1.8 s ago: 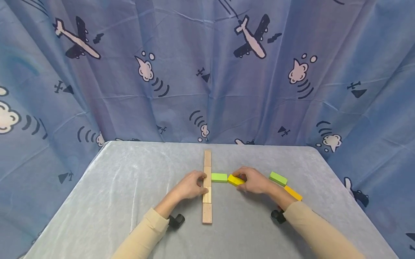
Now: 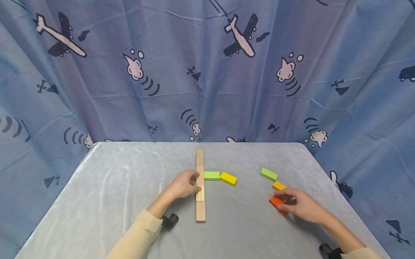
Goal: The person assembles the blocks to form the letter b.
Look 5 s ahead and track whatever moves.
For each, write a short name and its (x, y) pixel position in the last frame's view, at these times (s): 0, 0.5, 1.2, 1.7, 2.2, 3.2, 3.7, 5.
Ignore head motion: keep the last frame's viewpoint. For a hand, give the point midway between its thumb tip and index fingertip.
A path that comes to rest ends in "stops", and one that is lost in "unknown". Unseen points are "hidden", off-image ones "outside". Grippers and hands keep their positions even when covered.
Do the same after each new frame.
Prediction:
red block: (279, 205) (279, 205) (271, 201) (262, 197) (257, 196) (242, 190) stops
right hand: (281, 201) (282, 205) (273, 201) (266, 198) (259, 196) (246, 191) (246, 192) (280, 184)

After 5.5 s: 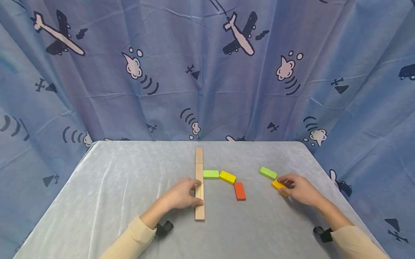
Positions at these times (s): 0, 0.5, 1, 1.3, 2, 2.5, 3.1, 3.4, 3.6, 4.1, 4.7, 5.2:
orange block: (281, 188) (278, 189) (275, 191) (272, 193) (255, 197) (246, 205) (241, 212) (239, 211) (238, 210) stops
right hand: (283, 185) (282, 189) (280, 192) (276, 193) (261, 197) (251, 205) (249, 215) (246, 213) (245, 212) (244, 209) (254, 193) (267, 178)

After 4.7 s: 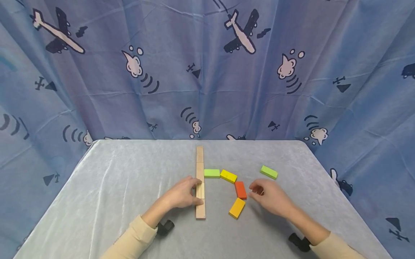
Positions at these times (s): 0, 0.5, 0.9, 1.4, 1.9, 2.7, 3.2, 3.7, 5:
light green block: (269, 172) (269, 172) (267, 171) (268, 172) (267, 172) (252, 176) (238, 182) (226, 196) (215, 213)
right hand: (255, 193) (268, 177) (273, 169) (275, 169) (274, 172) (258, 175) (245, 183) (233, 197) (221, 216)

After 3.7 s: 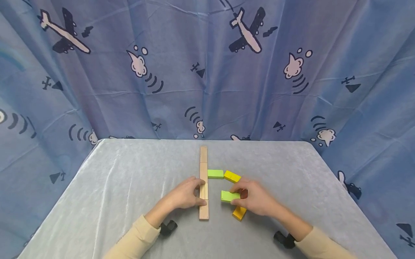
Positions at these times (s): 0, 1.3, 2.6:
light green block: (230, 197) (218, 214) (219, 215)
right hand: (237, 198) (225, 217) unknown

